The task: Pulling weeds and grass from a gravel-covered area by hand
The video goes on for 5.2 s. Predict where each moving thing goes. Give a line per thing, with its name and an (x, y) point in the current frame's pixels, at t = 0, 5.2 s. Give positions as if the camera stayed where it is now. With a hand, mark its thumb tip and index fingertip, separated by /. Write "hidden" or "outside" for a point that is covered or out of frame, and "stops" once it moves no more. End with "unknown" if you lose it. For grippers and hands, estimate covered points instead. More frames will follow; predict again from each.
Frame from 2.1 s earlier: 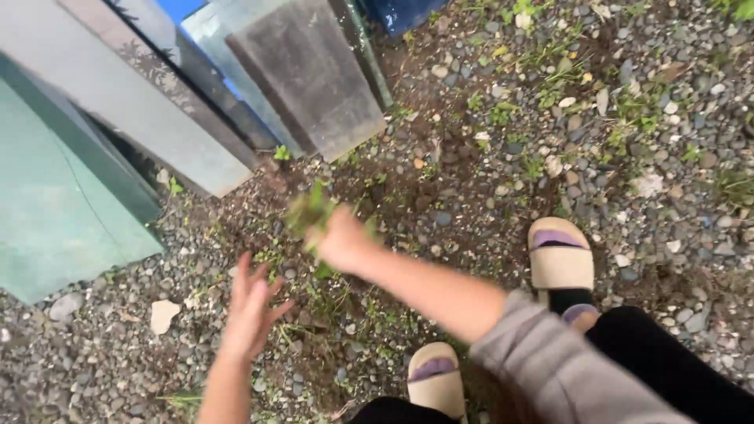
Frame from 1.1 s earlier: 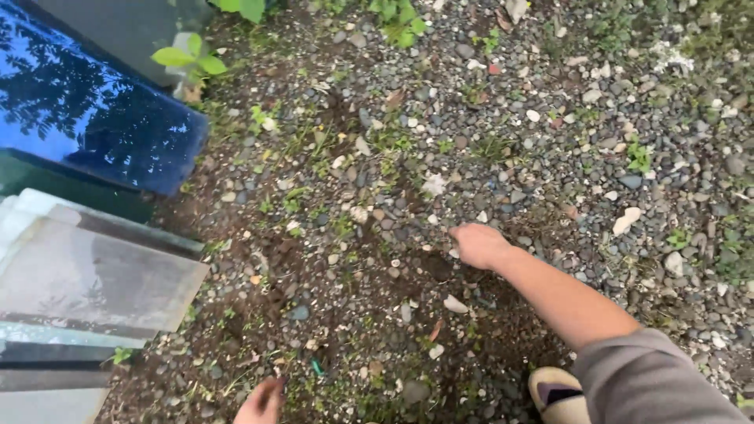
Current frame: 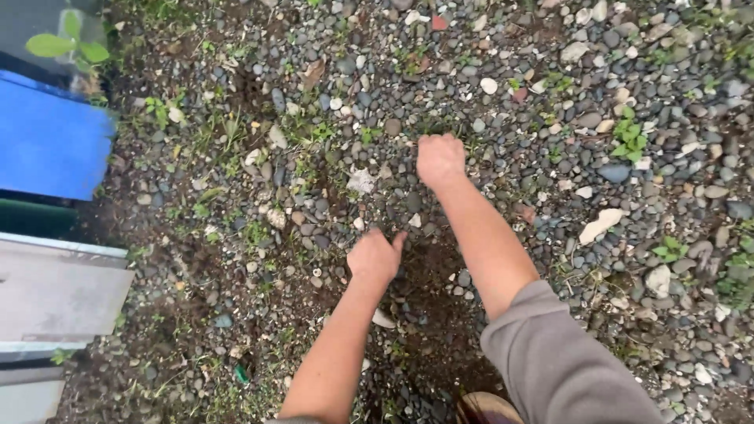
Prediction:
bunch of grass and small weeds: (438, 127) outside
right hand: (426, 155)/(430, 156) outside

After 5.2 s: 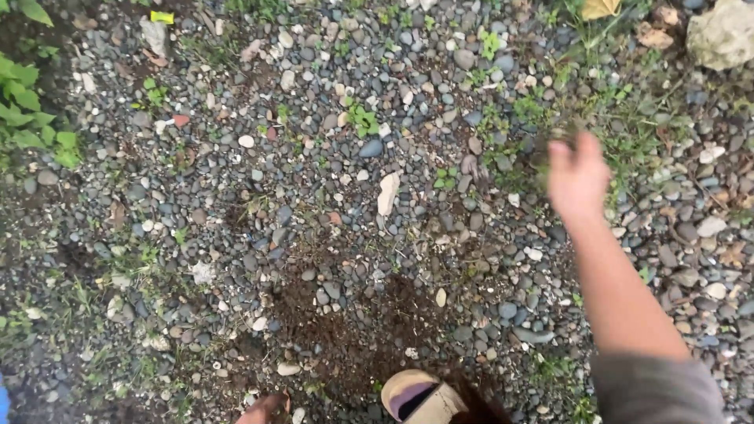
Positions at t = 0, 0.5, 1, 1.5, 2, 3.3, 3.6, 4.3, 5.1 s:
bunch of grass and small weeds: (558, 144) (498, 176) (523, 157) (492, 255) (490, 287) (512, 227) (525, 208) (518, 185) (550, 246)
right hand: (543, 144)/(563, 139) (505, 163)/(504, 175) (477, 149)/(487, 160) (491, 260)/(501, 268) (494, 280)/(498, 278) (516, 242)/(519, 236) (511, 225)/(517, 223) (504, 206)/(528, 200) (536, 231)/(549, 245)

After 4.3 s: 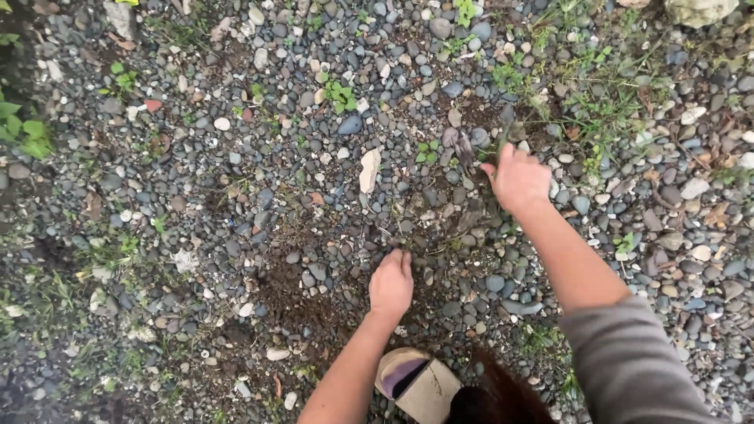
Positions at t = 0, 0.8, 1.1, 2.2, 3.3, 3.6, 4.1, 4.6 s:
bunch of grass and small weeds: (501, 147) (533, 205) (494, 157) (381, 226) outside outside hidden hidden
left hand: (406, 257)/(406, 268) (420, 242)/(422, 215) (431, 241)/(425, 233) (336, 272)/(352, 273) outside unknown
right hand: (487, 169)/(511, 162) (518, 190)/(531, 204) (484, 158)/(500, 166) (360, 215)/(373, 214) (195, 400)/(208, 384) (226, 400)/(233, 393) outside (65, 393)/(80, 393)

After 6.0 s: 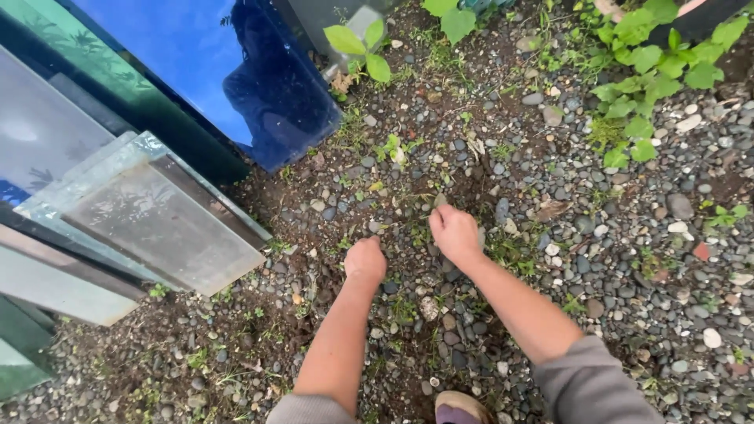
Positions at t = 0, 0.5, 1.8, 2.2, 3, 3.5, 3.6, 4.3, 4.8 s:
light green oval-leaved seedling: (360, 51) (360, 51) (360, 51) (360, 51) (360, 51) (360, 51) (360, 51) (337, 53) (391, 109)
small tuft of grass: (509, 252) (509, 252) (496, 284) (503, 290) (497, 282) (494, 282) (470, 302) hidden hidden
left hand: (374, 253)/(377, 253) (416, 246)/(407, 214) (442, 240)/(428, 224) (416, 197)/(411, 196) (396, 193)/(397, 175) (366, 138)/(357, 123) (369, 146)/(353, 146) (374, 71)/(362, 61) (403, 129)/(408, 128)
right hand: (434, 213)/(436, 224) (548, 201)/(535, 201) (493, 242)/(501, 249) (476, 319)/(479, 330) (517, 272)/(517, 270) (470, 286)/(486, 294) (457, 299)/(463, 304) (527, 264)/(530, 258) (529, 264)/(534, 261)

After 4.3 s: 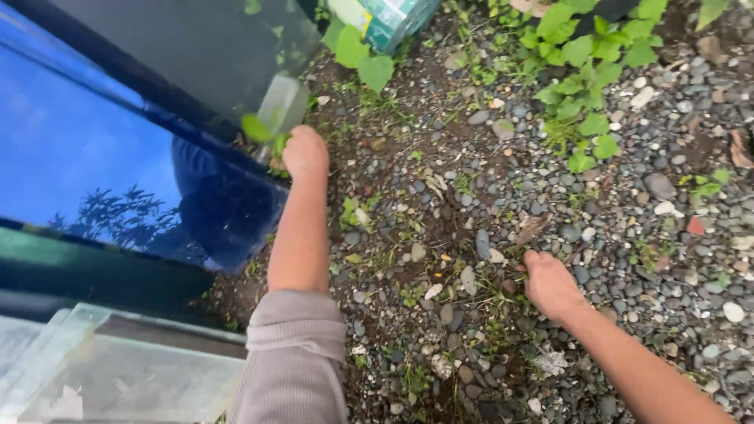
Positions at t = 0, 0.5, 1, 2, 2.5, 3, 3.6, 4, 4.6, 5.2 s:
light green oval-leaved seedling: (264, 131) (337, 175) (359, 197) (431, 263) stops
bunch of broad-leaved weeds: (583, 88) (583, 88) (583, 88) (583, 88) (583, 88) (588, 68) (611, 103) (646, 39) (646, 39) (659, 19)
left hand: (308, 134)/(293, 128) (357, 190)/(363, 184) (326, 198)/(312, 182) (440, 279)/(433, 286) (383, 288)/(375, 298) (436, 339)/(456, 348) (473, 311)/(486, 325) (491, 309)/(502, 319) (508, 310)/(515, 319) (502, 297)/(504, 306)
right hand: (528, 286)/(530, 277) (530, 284)/(534, 279) (532, 277)/(535, 273) (428, 329)/(435, 314) (447, 261)/(459, 252) (527, 79)/(529, 64) (546, 174)/(535, 179) (573, 123)/(571, 119) (583, 175)/(590, 171) (669, 18)/(684, 12)

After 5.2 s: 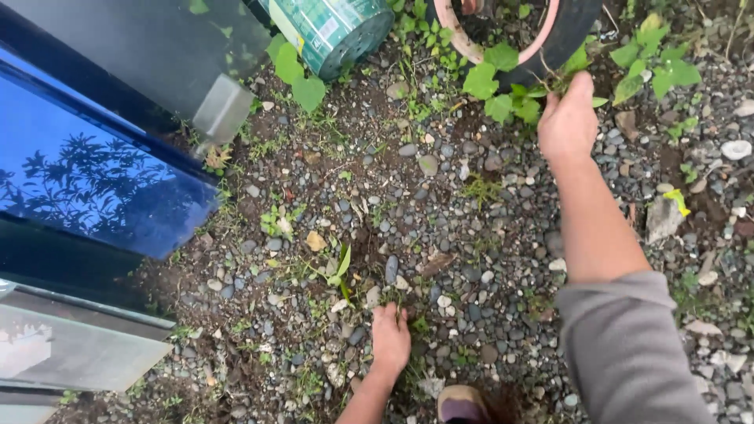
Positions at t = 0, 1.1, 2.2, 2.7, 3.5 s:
light green oval-leaved seedling: (342, 267) (342, 267) (342, 267) (339, 253) (339, 247)
bunch of broad-leaved weeds: (536, 94) (476, 66) (503, 100) (428, 84) (412, 26)
left hand: (401, 311)/(402, 319) (392, 306)/(401, 312) (387, 282)/(392, 290) (360, 275)/(331, 270) (349, 266)/(334, 266)
right hand: (556, 92)/(569, 89) (457, 92)/(473, 79) (511, 116)/(499, 122) (442, 110)/(442, 83) (436, 43)/(430, 17)

